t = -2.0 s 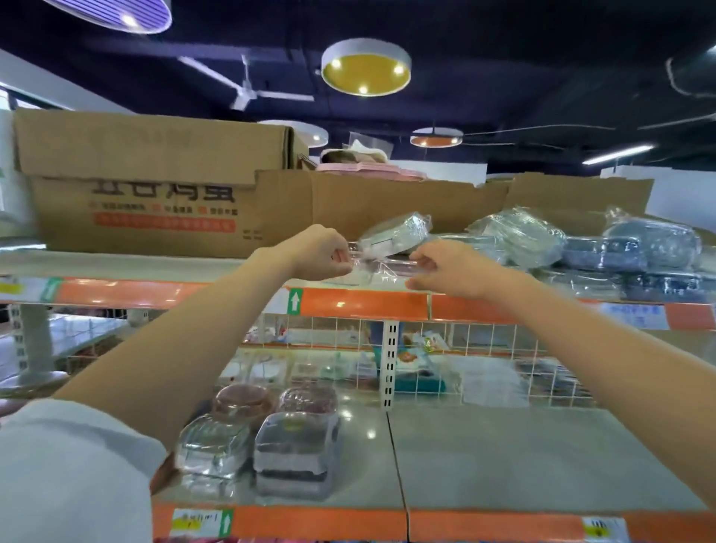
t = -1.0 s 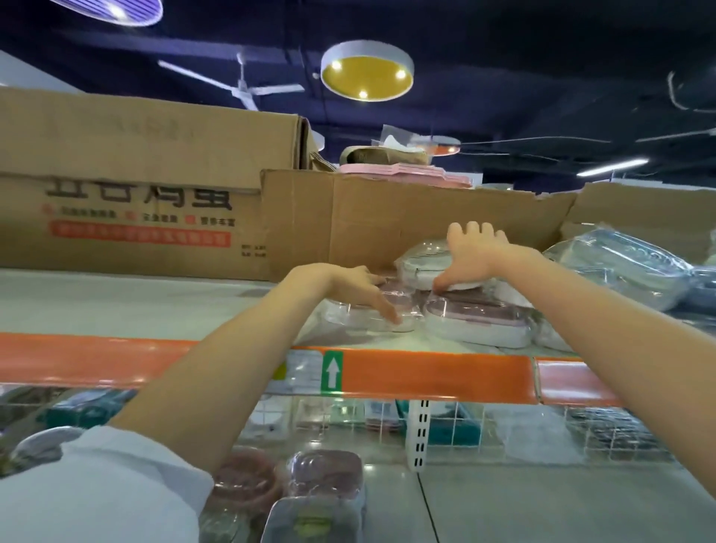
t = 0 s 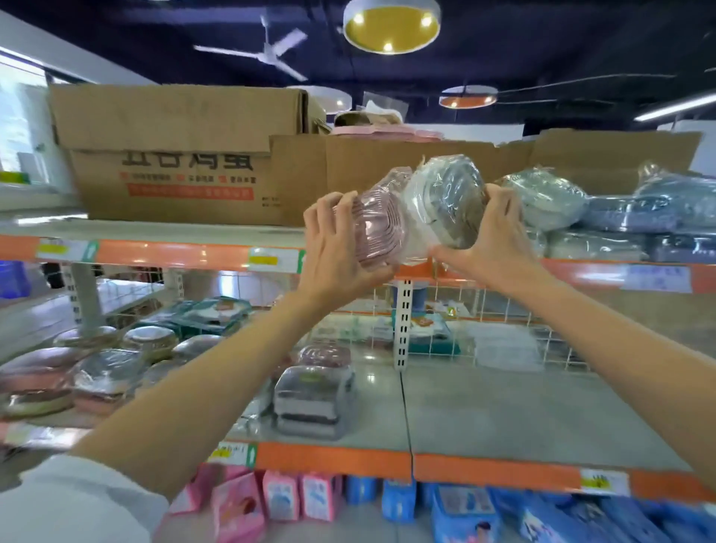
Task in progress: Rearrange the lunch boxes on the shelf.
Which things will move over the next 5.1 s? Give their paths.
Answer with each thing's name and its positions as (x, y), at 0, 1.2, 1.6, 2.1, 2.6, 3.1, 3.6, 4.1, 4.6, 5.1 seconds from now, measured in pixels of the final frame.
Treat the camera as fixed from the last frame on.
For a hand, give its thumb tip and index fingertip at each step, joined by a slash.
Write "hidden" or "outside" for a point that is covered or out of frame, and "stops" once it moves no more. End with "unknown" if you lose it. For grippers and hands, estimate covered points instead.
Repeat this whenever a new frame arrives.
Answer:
wrapped white box with ribbed pink lid: (375, 226) (388, 415) (391, 418) (389, 417) (384, 414) (382, 419) stops
wrapped white box with green lid: (446, 202) (445, 385) (390, 369) (381, 379) stops
left hand: (401, 256)/(350, 193) (392, 421)/(383, 399) (382, 426)/(383, 410) (380, 417)/(386, 402) (408, 420)/(397, 412) (456, 330)/(456, 328) (388, 220)/(385, 213) (381, 209)/(371, 196) (375, 233)/(369, 210) (379, 226)/(361, 211)
right hand: (422, 248)/(478, 186) (438, 410)/(460, 370) (386, 391)/(404, 352) (380, 388)/(391, 366) (444, 414)/(450, 391) (478, 371)/(477, 347) (449, 239)/(449, 220) (433, 199)/(449, 200) (437, 201)/(433, 201) (442, 213)/(436, 199)

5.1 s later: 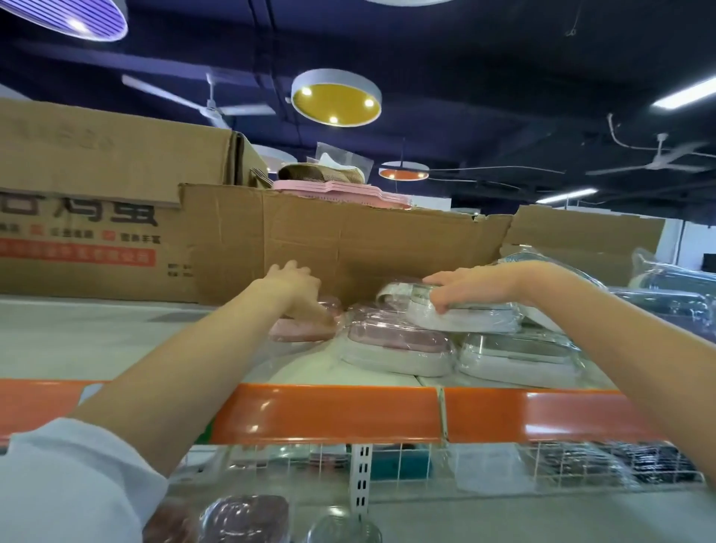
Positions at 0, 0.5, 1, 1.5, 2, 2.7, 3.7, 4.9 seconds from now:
wrapped oval pink box: (307, 320) (302, 316) (336, 268) (446, 348) outside outside outside outside
wrapped white box with green lid: (461, 310) (458, 308) (460, 285) (568, 369) outside outside (350, 519) hidden
left hand: (337, 316)/(311, 292) (328, 335)/(304, 278) (366, 313)/(318, 232) (491, 446)/(429, 283) outside/(437, 509) outside/(360, 534) outside (684, 503)/(638, 490)
right hand: (434, 309)/(418, 283) (460, 325)/(427, 279) (469, 326)/(471, 235) (581, 448)/(609, 300) outside outside/(459, 508) (354, 506)/(366, 492) outside/(682, 523)

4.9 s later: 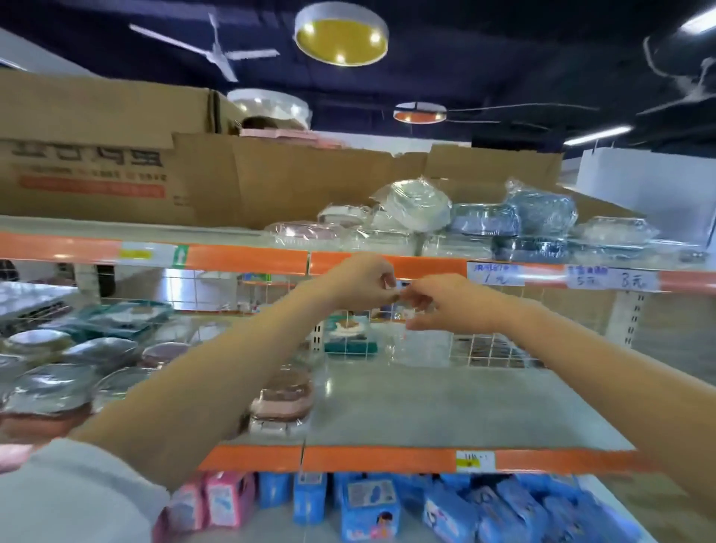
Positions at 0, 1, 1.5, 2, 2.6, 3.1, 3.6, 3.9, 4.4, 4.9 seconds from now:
wrapped white box with ribbed pink lid: (305, 235) (316, 242) (308, 243) (308, 240) (324, 209) (362, 273) (364, 400) (368, 409) (357, 410) (362, 411)
wrapped white box with ribbed green lid: (416, 205) (410, 202) (413, 201) (409, 196) (388, 187) (420, 256) (441, 381) (439, 391) (400, 385) (364, 381)
left hand: (400, 293)/(390, 293) (357, 233)/(323, 227) (348, 237)/(325, 227) (323, 251)/(316, 224) (335, 240)/(313, 182) (366, 312)/(353, 239) (374, 427)/(362, 368) (380, 427)/(364, 386) (364, 422)/(353, 392) (361, 425)/(357, 388)
right hand: (401, 324)/(405, 305) (392, 213)/(436, 191) (400, 211)/(436, 193) (399, 211)/(431, 183) (382, 223)/(413, 167) (414, 305)/(444, 241) (447, 414)/(456, 350) (439, 415)/(450, 369) (394, 397)/(407, 370) (369, 394)/(370, 363)

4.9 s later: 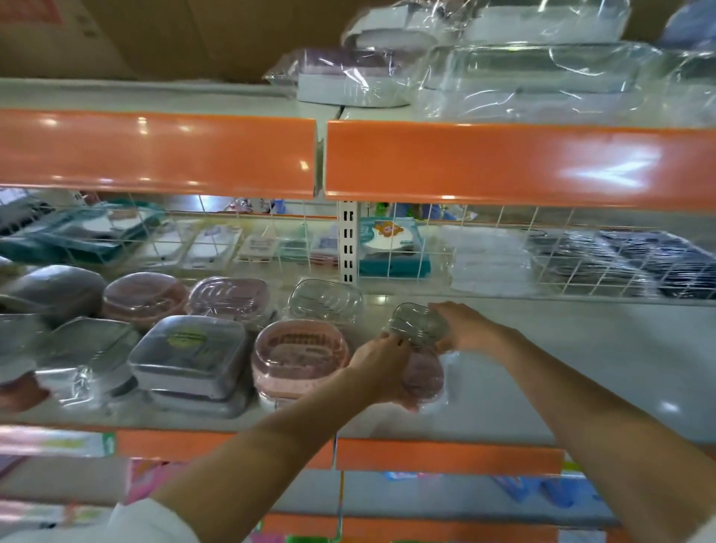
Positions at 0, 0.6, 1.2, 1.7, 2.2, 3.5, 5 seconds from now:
wrapped white box with ribbed pink lid: (416, 377) (417, 382) (412, 404) stops
wrapped white box with mauve lid: (354, 77) (354, 77) (354, 77) (354, 77) (354, 77) (355, 82) outside
wrapped white box with ribbed mauve lid: (401, 26) (401, 26) (401, 26) (401, 26) (401, 26) (379, 21) outside
left hand: (418, 405)/(409, 343) (434, 413)/(424, 358) (591, 378)/(547, 330) (637, 58)/(583, 16) (360, 3)/outside (379, 64)/(363, 54) (386, 16)/outside
right hand: (427, 350)/(426, 301) (479, 377)/(473, 329) (615, 410)/(601, 333) outside outside (365, 25)/outside outside

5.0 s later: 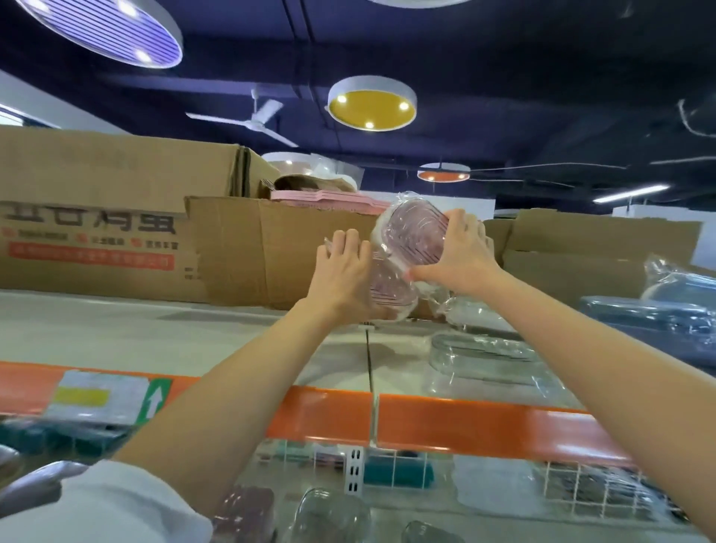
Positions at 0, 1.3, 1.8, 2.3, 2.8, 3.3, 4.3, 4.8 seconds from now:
wrapped white box with mauve lid: (383, 287) outside outside outside outside outside outside outside
wrapped white box with ribbed mauve lid: (414, 234) outside outside (521, 541) (414, 522) (423, 528) stops
wrapped white box with clear greenish lid: (492, 365) (492, 365) (492, 365) (492, 365) (492, 365) (492, 365) (492, 365) (510, 360)
left hand: (402, 310)/(365, 250) outside outside outside outside outside (638, 451)/(612, 442) (567, 377)/(499, 319)
right hand: (403, 270)/(442, 218) outside/(707, 531) outside outside/(526, 525) outside/(419, 505) outside/(461, 539) outside/(673, 467) (624, 369)/(594, 320)

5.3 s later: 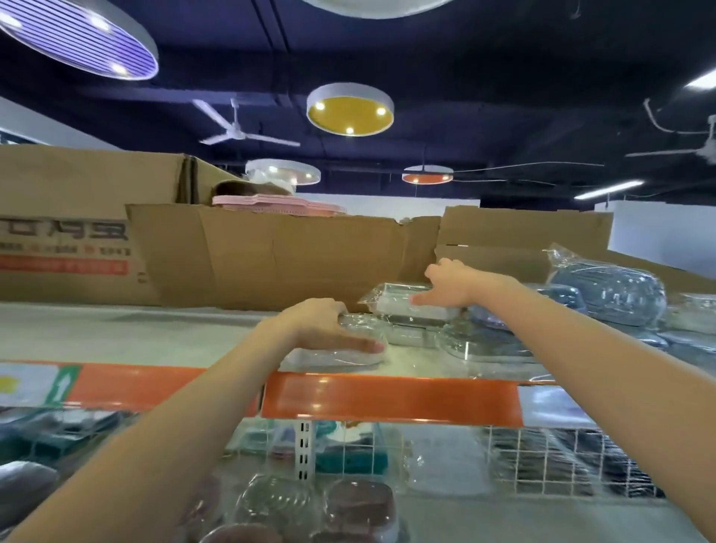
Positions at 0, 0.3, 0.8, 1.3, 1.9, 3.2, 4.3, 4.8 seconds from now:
wrapped white box with clear greenish lid: (339, 343) (338, 341) (344, 332) (368, 303) outside outside outside outside
wrapped white box with ribbed green lid: (416, 302) (410, 302) (399, 280) (434, 252) (556, 464) outside outside outside
left hand: (382, 346)/(344, 322) (370, 347)/(342, 320) (371, 357)/(339, 304) (391, 347)/(341, 257) outside/(386, 484) outside outside/(561, 539) (529, 380)/(516, 365)
right hand: (407, 297)/(428, 279) (401, 307)/(421, 273) (390, 314)/(420, 259) (407, 289)/(471, 243) outside/(600, 426) outside/(458, 518) outside (624, 445)/(592, 377)

